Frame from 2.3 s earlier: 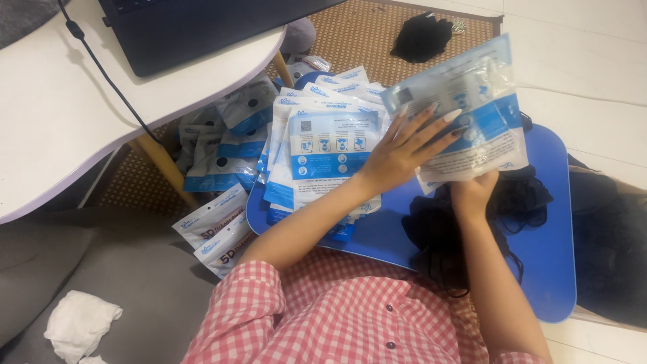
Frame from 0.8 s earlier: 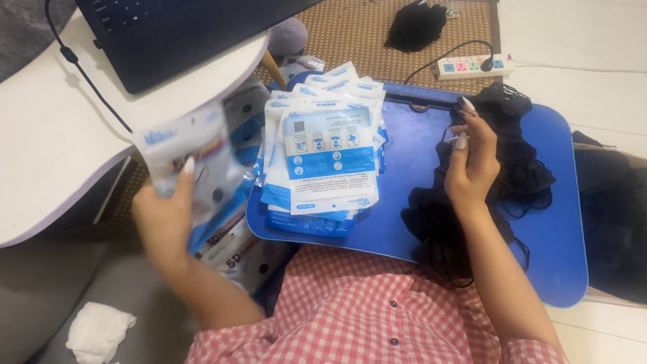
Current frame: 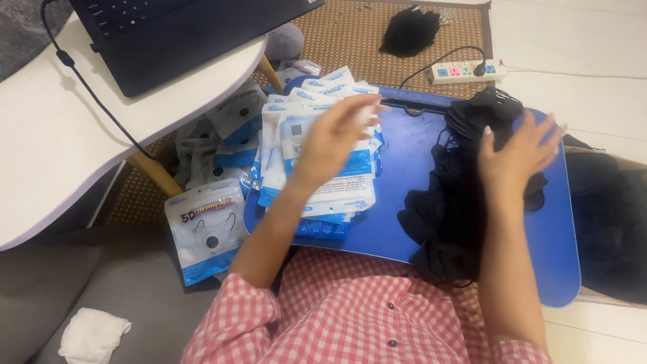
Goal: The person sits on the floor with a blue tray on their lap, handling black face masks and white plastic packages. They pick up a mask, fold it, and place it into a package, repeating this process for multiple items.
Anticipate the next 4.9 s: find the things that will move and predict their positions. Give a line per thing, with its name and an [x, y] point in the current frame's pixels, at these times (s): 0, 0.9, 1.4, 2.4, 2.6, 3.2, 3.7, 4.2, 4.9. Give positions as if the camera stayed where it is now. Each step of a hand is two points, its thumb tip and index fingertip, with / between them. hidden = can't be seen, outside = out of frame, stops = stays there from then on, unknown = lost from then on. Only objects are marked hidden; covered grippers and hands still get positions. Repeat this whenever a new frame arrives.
stack of black face masks: hidden hidden hidden [452, 112] [407, 121] [408, 118] [396, 116] [396, 120] [406, 117]
black face mask: hidden hidden hidden hidden hidden hidden hidden [445, 155] [402, 157]
left hand: [367, 119]/[377, 98] [388, 122]/[403, 119] [388, 123]/[404, 120] [403, 135]/[413, 121] [412, 143]/[417, 153] [411, 143]/[414, 144] [392, 124]/[395, 144] [394, 126]/[387, 151] [407, 142]/[403, 152]
right hand: [492, 133]/[526, 113] [450, 150]/[468, 138] [439, 159]/[457, 133] [468, 122]/[463, 138] [418, 151]/[420, 126] [426, 141]/[429, 129] [443, 138]/[461, 119] [449, 142]/[452, 164] [421, 149]/[421, 148]

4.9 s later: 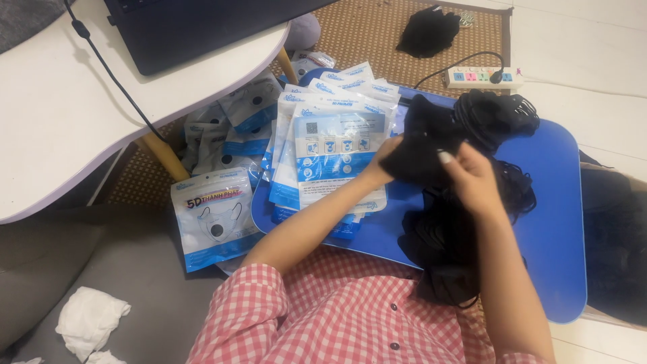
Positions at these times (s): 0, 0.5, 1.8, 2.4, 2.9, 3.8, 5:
black face mask: [421, 160] [432, 145] hidden hidden hidden hidden hidden
black face mask: hidden hidden hidden hidden [462, 163] [457, 167] [445, 135]
left hand: [427, 145]/[421, 155] [419, 142]/[428, 150] [408, 131]/[411, 140] [408, 131]/[410, 140] [410, 129]/[411, 138] [410, 126]/[400, 149] [410, 134]/[415, 154]
right hand: [441, 153]/[441, 152] [438, 143]/[443, 137] [457, 160]/[466, 157] [457, 157]/[459, 154] [441, 162]/[456, 142] [483, 137]/[470, 137] [461, 141]/[474, 134]

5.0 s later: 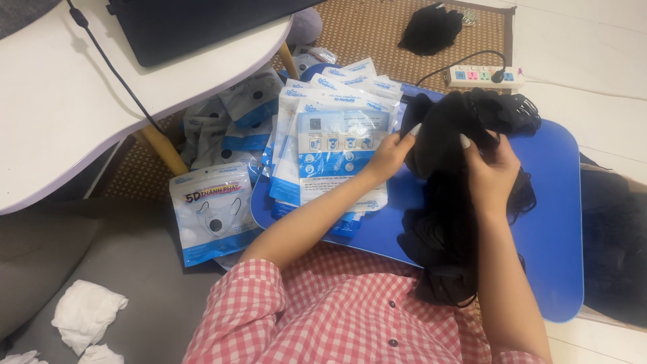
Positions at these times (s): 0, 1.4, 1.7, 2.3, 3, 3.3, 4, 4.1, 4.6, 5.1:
stack of black face masks: [420, 123] [416, 122] [416, 122] [417, 122] [420, 124] [418, 126] [430, 134] [425, 129] [418, 126] [418, 125]
black face mask: hidden hidden hidden [457, 167] [475, 157] [445, 143] hidden hidden hidden hidden
left hand: [411, 133]/[416, 153] [405, 123]/[410, 129] [405, 124]/[410, 130] [407, 120]/[409, 127] [413, 123]/[395, 152] [418, 136]/[420, 153] [423, 136]/[425, 145] [414, 136]/[417, 144] [408, 127]/[411, 131] [407, 127]/[412, 134]
right hand: [463, 140]/[476, 133] [442, 164]/[448, 155] [453, 160]/[455, 157] [445, 163]/[452, 155] [517, 133]/[528, 125] [474, 138]/[478, 122] [456, 146]/[467, 126] [479, 137]/[478, 125] [440, 174]/[443, 158] [438, 174]/[452, 149]

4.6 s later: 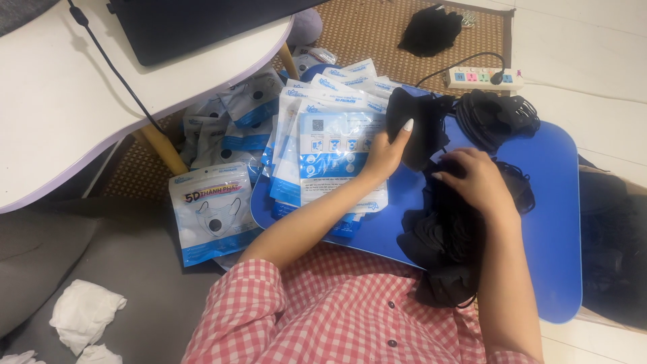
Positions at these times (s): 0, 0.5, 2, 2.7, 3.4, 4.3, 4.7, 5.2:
stack of black face masks: [418, 126] [418, 126] [416, 125] [427, 132] [426, 132] [419, 133] [432, 139] [419, 126]
black face mask: hidden [452, 167] [473, 170] [465, 157] [428, 175] [441, 134] hidden hidden
left hand: [407, 128]/[410, 132] [407, 128]/[411, 134] [412, 123]/[398, 150] [424, 136]/[412, 159] [418, 134]/[418, 143] [419, 140]/[421, 153] [431, 140]/[431, 146] [410, 128]/[414, 130]
right hand: [439, 175]/[442, 159] [437, 175]/[451, 150] [543, 145]/[523, 137] [499, 141]/[491, 129] [424, 184]/[432, 169] [462, 148]/[465, 133] [436, 158]/[444, 146] [437, 157]/[467, 126]

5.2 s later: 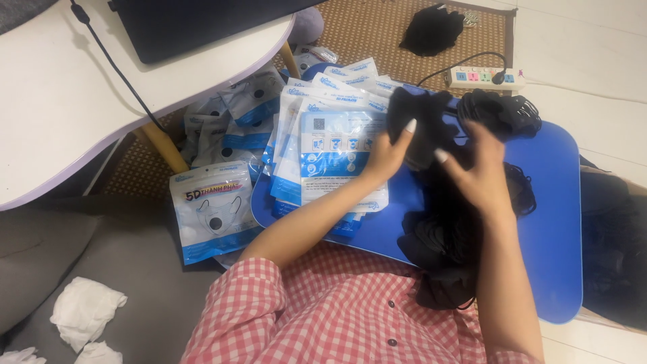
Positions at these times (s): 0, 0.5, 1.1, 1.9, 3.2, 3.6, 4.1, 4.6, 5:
stack of black face masks: [421, 125] [417, 124] [414, 122] [438, 143] [430, 144] [424, 137] stops
black face mask: hidden [453, 172] [517, 139] [449, 147] hidden hidden hidden hidden hidden
black face mask: hidden hidden hidden hidden hidden hidden [459, 176] [501, 133] [530, 130]
left hand: [411, 128]/[415, 129] [410, 123]/[413, 126] [411, 123]/[401, 151] [444, 150]/[434, 151] [425, 134]/[431, 140] [410, 127]/[415, 133] [409, 126]/[417, 134] [408, 122]/[403, 148] [410, 123]/[400, 151]
right hand: [438, 156]/[468, 125] [443, 163]/[444, 157] [542, 136]/[534, 137] [471, 142]/[478, 135] [450, 148]/[451, 127] [437, 171]/[454, 144] [454, 159]/[456, 154] [535, 133]/[559, 119] [542, 131]/[530, 130]

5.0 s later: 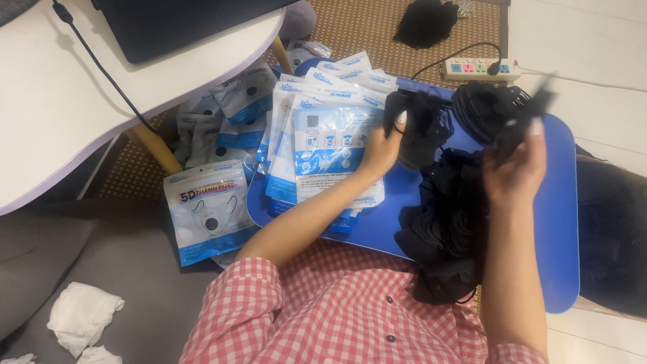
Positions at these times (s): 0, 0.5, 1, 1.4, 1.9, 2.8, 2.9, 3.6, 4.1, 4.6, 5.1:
stack of black face masks: [418, 128] [423, 129] [431, 138] [430, 140] [425, 134] [418, 127] [417, 127] [417, 127] [416, 132] [426, 141] [436, 140]
black face mask: [524, 121] [409, 180] [443, 136] hidden hidden hidden hidden hidden hidden hidden hidden
black face mask: hidden hidden hidden hidden hidden [453, 169] [453, 169] [462, 161] [461, 134] [429, 145] hidden
left hand: [403, 117]/[395, 146] [414, 128]/[414, 147] [410, 122]/[415, 137] [434, 132]/[426, 134] [411, 127]/[411, 132] [405, 117]/[407, 123] [405, 118]/[407, 124] [404, 117]/[411, 129] [414, 123]/[405, 144] [412, 123]/[415, 138] [433, 146]/[435, 136]
right hand: [536, 123]/[524, 122] [411, 176]/[407, 168] [451, 135]/[465, 133] [425, 139]/[438, 142] [459, 133]/[466, 133] [450, 156]/[450, 151] [450, 159]/[453, 151] [482, 128]/[481, 127] [488, 129]/[496, 115] [454, 142]/[444, 133] [443, 140]/[461, 105]

